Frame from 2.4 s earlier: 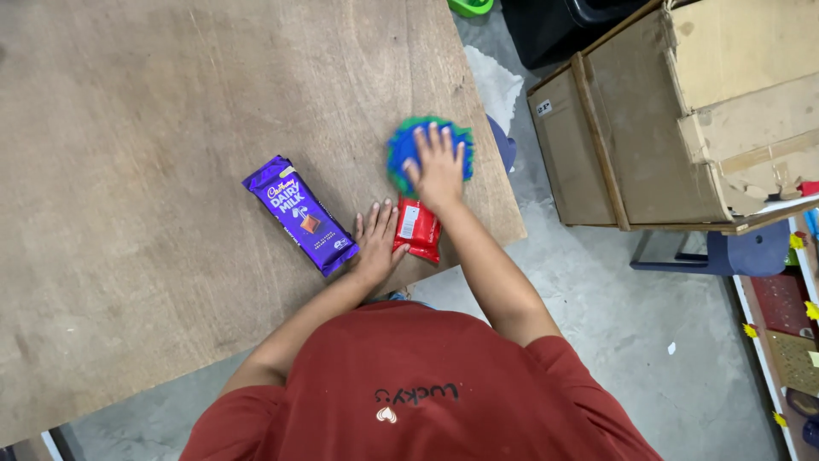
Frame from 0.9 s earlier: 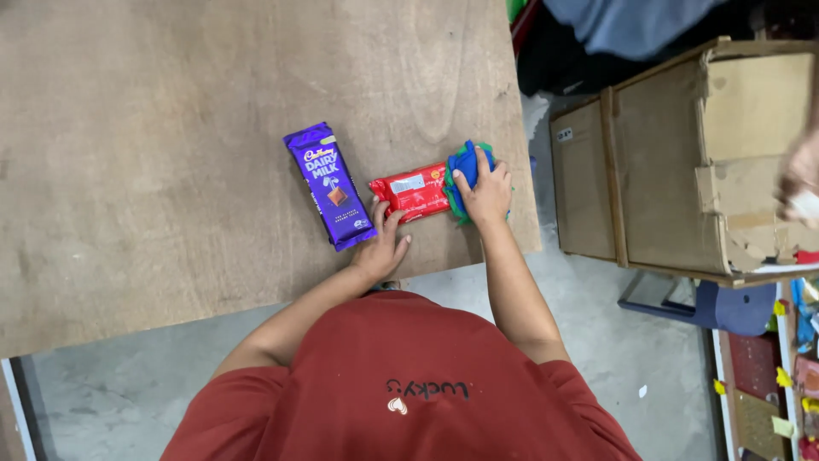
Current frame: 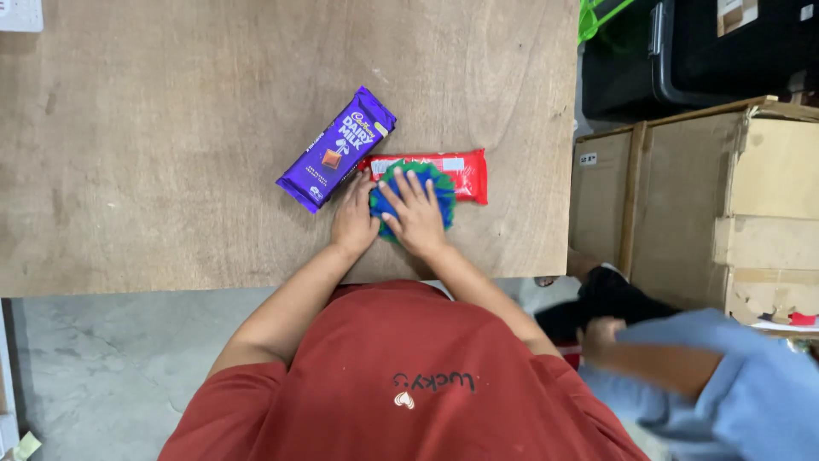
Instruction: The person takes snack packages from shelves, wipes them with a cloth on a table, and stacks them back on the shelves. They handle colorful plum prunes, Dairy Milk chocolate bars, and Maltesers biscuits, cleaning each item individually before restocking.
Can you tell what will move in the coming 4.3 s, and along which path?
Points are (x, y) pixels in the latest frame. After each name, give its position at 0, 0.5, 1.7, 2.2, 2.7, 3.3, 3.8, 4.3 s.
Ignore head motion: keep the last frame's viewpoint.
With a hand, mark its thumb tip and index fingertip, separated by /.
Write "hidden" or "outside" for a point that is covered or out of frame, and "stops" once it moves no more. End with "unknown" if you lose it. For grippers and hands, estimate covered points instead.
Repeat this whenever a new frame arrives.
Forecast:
red Maltesers biscuit pack: (429, 174) (438, 171) (457, 198) (446, 199) (447, 219) (447, 206) (450, 204) (459, 197)
blue and green cloth: (413, 200) (415, 185) (495, 221) (465, 225) (451, 172) (478, 231) (465, 235) (462, 232)
left hand: (373, 213)/(372, 183) (377, 213)/(376, 192) (426, 203)/(424, 170) (428, 212)/(431, 175) (438, 231)/(432, 190) (443, 220)/(426, 177) (445, 216)/(437, 180) (451, 206)/(463, 201)
right hand: (389, 213)/(388, 180) (385, 192)/(389, 158) (494, 201)/(506, 197) (440, 227)/(446, 194) (425, 163)/(439, 143) (465, 218)/(480, 195) (473, 219)/(478, 200) (463, 212)/(469, 194)

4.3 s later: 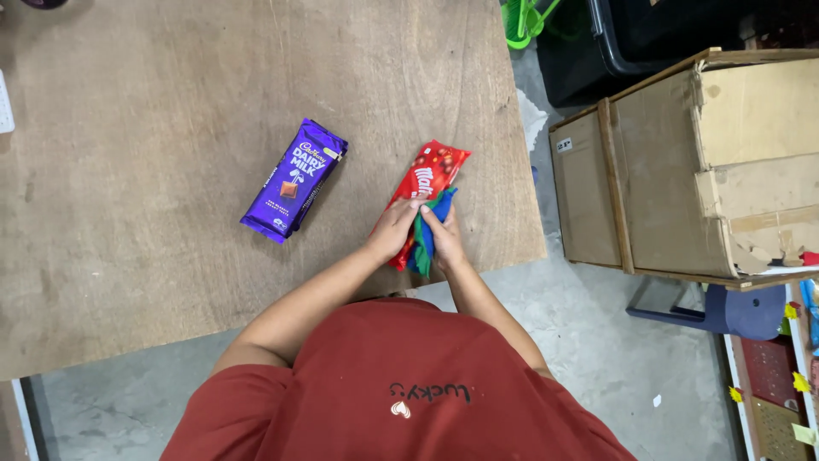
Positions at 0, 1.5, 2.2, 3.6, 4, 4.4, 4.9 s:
red Maltesers biscuit pack: (422, 195) (396, 184) (397, 187) outside outside outside outside
blue and green cloth: (431, 228) (410, 161) (437, 167) hidden hidden hidden hidden
left hand: (415, 204)/(427, 198) (385, 196)/(385, 170) (382, 207)/(380, 183) outside/(681, 455) outside outside outside
right hand: (428, 208)/(432, 191) (392, 205)/(396, 162) (437, 180)/(447, 151) outside outside outside outside

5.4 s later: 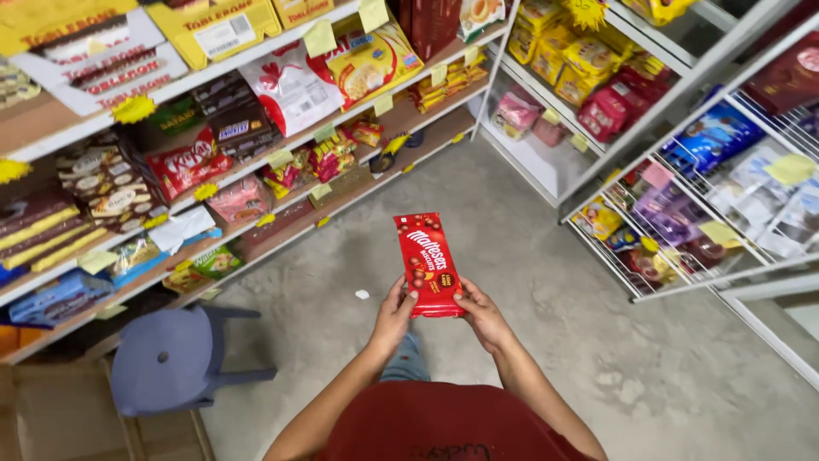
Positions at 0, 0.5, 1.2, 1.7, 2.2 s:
red Maltesers biscuit pack: (429, 264) (416, 151) (478, 5) (477, 38) (488, 112)
left hand: (415, 293)/(409, 274) (400, 176)/(397, 157) (474, 42)/(462, 14) (478, 58)/(464, 37) (485, 131)/(469, 109)
right hand: (456, 296)/(450, 276) (431, 180)/(431, 171) (502, 42)/(499, 33) (497, 52)/(494, 44) (504, 128)/(506, 116)

